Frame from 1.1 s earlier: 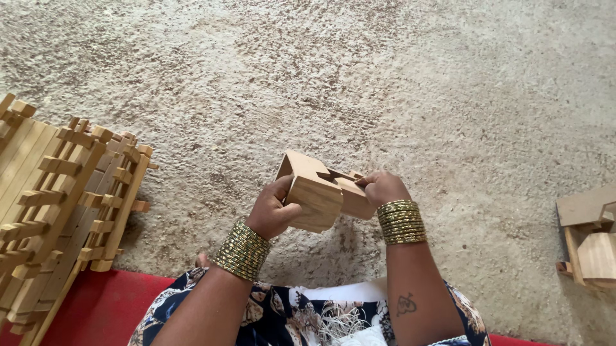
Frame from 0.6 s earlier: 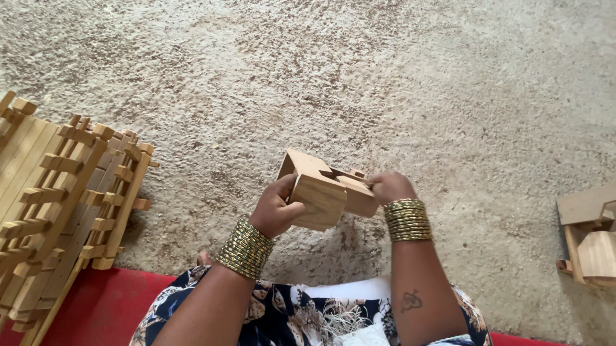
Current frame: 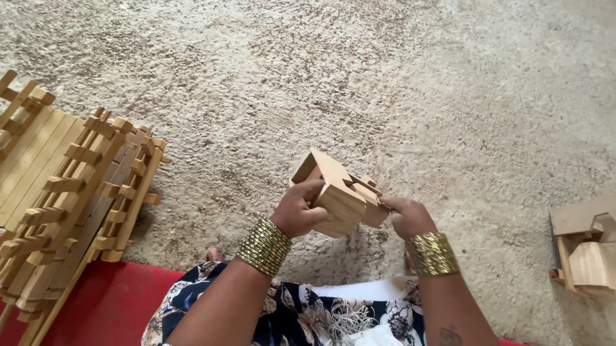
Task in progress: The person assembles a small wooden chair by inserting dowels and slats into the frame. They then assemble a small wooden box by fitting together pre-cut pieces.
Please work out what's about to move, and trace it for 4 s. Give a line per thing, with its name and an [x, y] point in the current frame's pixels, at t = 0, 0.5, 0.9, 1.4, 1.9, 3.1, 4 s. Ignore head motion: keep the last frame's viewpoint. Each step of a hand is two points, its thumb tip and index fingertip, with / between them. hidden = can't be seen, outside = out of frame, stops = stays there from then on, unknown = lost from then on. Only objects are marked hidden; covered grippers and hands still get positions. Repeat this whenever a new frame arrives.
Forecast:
small wooden toy truck body: [339, 194] [335, 194] [331, 195] [331, 196] [330, 196] [330, 198] [331, 208]
left hand: [322, 210]/[333, 196] [336, 203]/[334, 193] [330, 204]/[328, 195] [333, 207]/[331, 196] [332, 208]/[330, 195] [337, 225]/[336, 209] [332, 252]/[327, 238]
right hand: [394, 209]/[377, 196] [386, 201]/[370, 190] [363, 197]/[347, 190] [367, 198]/[347, 187] [358, 194]/[345, 190] [361, 187]/[348, 178] [338, 195]/[320, 187]

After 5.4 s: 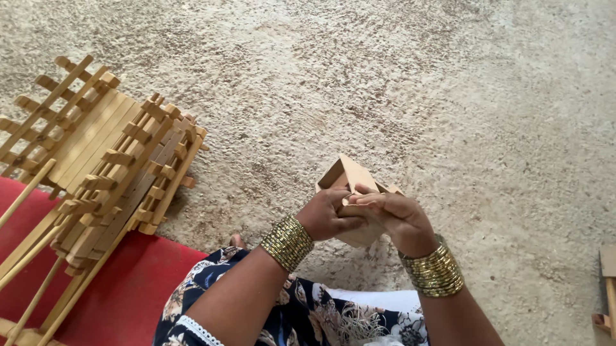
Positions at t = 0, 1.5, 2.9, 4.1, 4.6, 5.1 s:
small wooden toy truck body: [355, 196] [347, 193] [331, 188] [326, 191] stops
left hand: [363, 225]/[359, 211] [361, 217]/[365, 202] [286, 165]/[321, 164] [265, 169]/[301, 160] [263, 170]/[294, 162] [266, 166]/[297, 161]
right hand: [372, 210]/[359, 206] [363, 195]/[353, 197] [325, 216]/[313, 211] [364, 198]/[351, 193] [357, 198]/[354, 179] [357, 193]/[362, 174]

